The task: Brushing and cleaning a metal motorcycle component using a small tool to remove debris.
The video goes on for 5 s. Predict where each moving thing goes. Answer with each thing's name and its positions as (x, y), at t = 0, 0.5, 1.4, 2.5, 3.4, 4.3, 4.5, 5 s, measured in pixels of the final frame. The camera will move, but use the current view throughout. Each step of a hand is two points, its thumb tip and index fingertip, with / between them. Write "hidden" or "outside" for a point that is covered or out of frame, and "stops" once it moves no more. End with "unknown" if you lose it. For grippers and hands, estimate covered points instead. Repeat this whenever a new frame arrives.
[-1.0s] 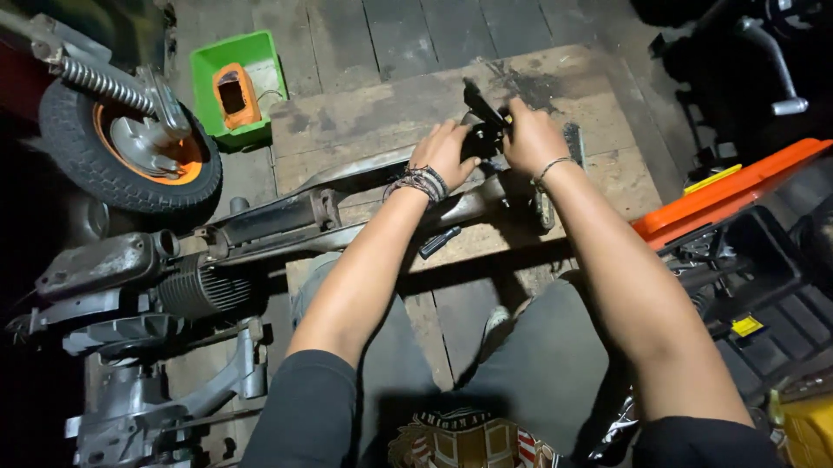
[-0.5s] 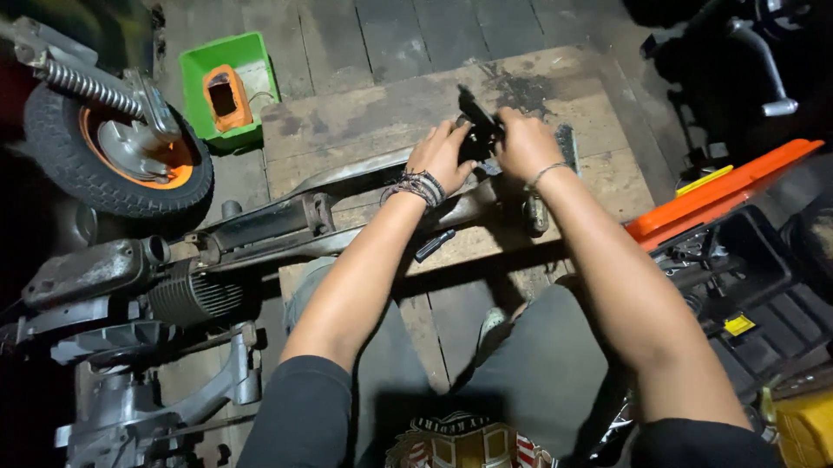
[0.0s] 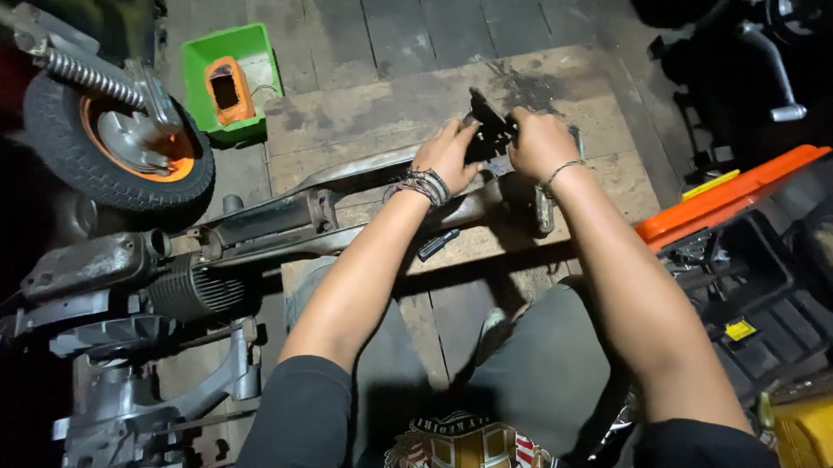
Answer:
black metal tool: (488, 117) (474, 110) (480, 121) (505, 90) (488, 108) (497, 129) (525, 144) (518, 184)
left hand: (482, 167)/(475, 125) (479, 168)/(475, 125) (480, 167)/(474, 127) (467, 159)/(457, 116) (481, 153)/(479, 118) (461, 167)/(466, 136) (464, 174)/(471, 155) (489, 177)/(485, 176)
right hand: (516, 145)/(514, 128) (499, 142)/(499, 120) (507, 140)/(502, 126) (511, 122)/(523, 92) (501, 143)/(509, 126) (510, 158)/(517, 152) (533, 176)/(537, 159) (523, 225)/(535, 196)

